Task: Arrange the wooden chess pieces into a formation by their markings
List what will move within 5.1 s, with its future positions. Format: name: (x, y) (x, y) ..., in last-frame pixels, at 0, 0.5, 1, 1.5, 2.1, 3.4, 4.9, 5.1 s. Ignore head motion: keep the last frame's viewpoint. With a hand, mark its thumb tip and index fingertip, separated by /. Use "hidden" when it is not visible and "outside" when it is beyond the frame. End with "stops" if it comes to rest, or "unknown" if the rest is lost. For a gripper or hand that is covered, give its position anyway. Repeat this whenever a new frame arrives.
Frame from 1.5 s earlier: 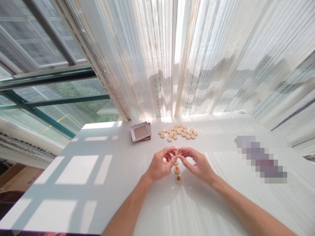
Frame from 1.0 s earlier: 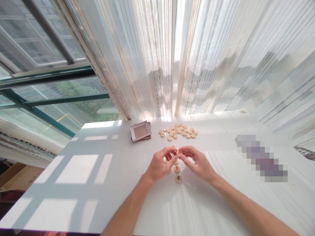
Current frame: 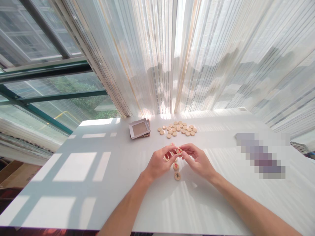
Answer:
round wooden chess piece with red character: (179, 151) (178, 151) (176, 153) (178, 151) (178, 152) (182, 158) stops
left hand: (177, 156)/(178, 150) (176, 153)/(177, 148) (177, 155)/(175, 152) (176, 153)/(177, 149) (178, 157)/(178, 150) (161, 142)/(162, 140) (168, 136)/(168, 137) (169, 138)/(169, 136)
right hand: (182, 152)/(179, 150) (181, 154)/(178, 148) (180, 158)/(176, 152) (181, 156)/(177, 149) (180, 154)/(178, 150) (183, 156)/(184, 158) (191, 138)/(189, 142) (191, 139)/(189, 140)

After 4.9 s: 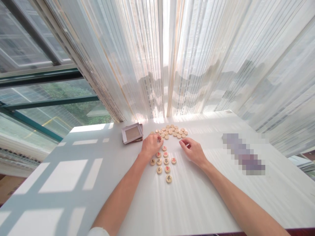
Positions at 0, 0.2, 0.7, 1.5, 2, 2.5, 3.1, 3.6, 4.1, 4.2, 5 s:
round wooden chess piece with black character: (160, 140) (161, 139) (169, 150) (170, 152) (169, 151) (169, 152) (170, 154) (170, 155) (172, 154) (171, 155) (170, 152)
left hand: (161, 140)/(160, 140) (161, 141)/(161, 140) (168, 155)/(168, 152) (169, 156)/(171, 152) (167, 156)/(171, 149) (167, 156)/(170, 151) (168, 157)/(171, 154) (170, 158)/(171, 153) (171, 159)/(171, 153) (171, 159)/(171, 152) (169, 157)/(169, 149)
right hand: (181, 141)/(180, 145) (181, 141)/(180, 143) (175, 154)/(171, 150) (175, 155)/(169, 151) (174, 155)/(170, 151) (174, 155)/(171, 152) (175, 156)/(172, 154) (174, 153)/(171, 153) (174, 152)/(174, 153) (175, 152)/(173, 153) (174, 153)/(172, 150)

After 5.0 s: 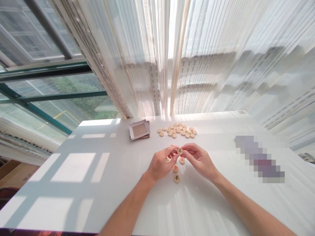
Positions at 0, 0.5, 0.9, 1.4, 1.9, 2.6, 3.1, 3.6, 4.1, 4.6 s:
right hand: (184, 153)/(182, 150) (183, 155)/(181, 149) (185, 152)/(182, 149) (182, 153)/(184, 153) (184, 154)/(182, 150) (183, 157)/(180, 151) (182, 159)/(179, 154) (184, 155)/(180, 148) stops

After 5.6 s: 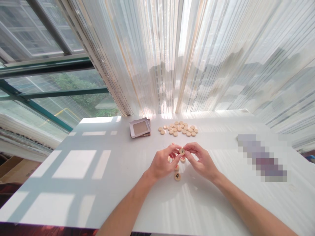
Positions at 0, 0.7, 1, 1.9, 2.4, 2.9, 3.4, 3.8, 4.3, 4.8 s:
left hand: (180, 156)/(181, 149) (179, 153)/(180, 148) (180, 153)/(177, 150) (180, 155)/(180, 148) (180, 158)/(182, 151) (182, 158)/(181, 151) (179, 153)/(180, 147) (179, 153)/(179, 148) (178, 151)/(179, 149) (164, 140)/(166, 140)

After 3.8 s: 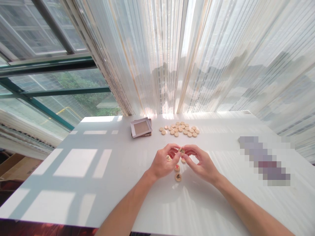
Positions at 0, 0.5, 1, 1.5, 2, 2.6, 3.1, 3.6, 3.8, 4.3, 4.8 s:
round wooden chess piece with black character: (190, 134) (190, 134) (190, 134) (190, 134) (190, 134) (190, 134) (190, 134) (191, 138) (190, 142) (180, 149) (180, 153)
left hand: (181, 153)/(180, 148) (179, 152)/(181, 149) (165, 141)/(167, 140) (163, 139)/(164, 139) (162, 139)/(164, 139) (162, 139)/(163, 139) (162, 140)/(164, 139) (162, 140)/(164, 139) (163, 140)/(165, 139) (178, 154)/(178, 148) (181, 158)/(182, 152)
right hand: (184, 156)/(182, 150) (183, 156)/(181, 151) (186, 150)/(185, 147) (186, 146)/(185, 146) (181, 148)/(181, 151) (182, 148)/(182, 151) (195, 140)/(192, 132) (191, 144)/(190, 145) (190, 144)/(188, 144) (183, 149)/(180, 149) (182, 151)/(180, 152)

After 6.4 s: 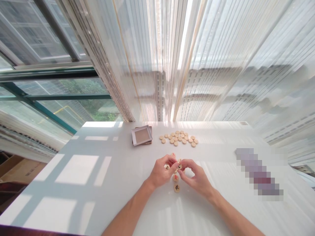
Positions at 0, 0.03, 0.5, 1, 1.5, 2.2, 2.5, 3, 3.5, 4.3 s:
left hand: (178, 164)/(177, 164) (178, 164)/(178, 164) (179, 165)/(181, 161) (180, 167)/(181, 161) (180, 168)/(181, 161) (180, 170)/(182, 164) (180, 170)/(182, 164) (180, 169)/(180, 161) (179, 165)/(179, 162) (178, 164)/(179, 161)
right hand: (180, 170)/(180, 167) (180, 170)/(180, 166) (182, 168)/(182, 163) (183, 168)/(181, 162) (184, 166)/(182, 161) (182, 166)/(183, 164) (184, 163)/(183, 164) (183, 167)/(181, 161) stops

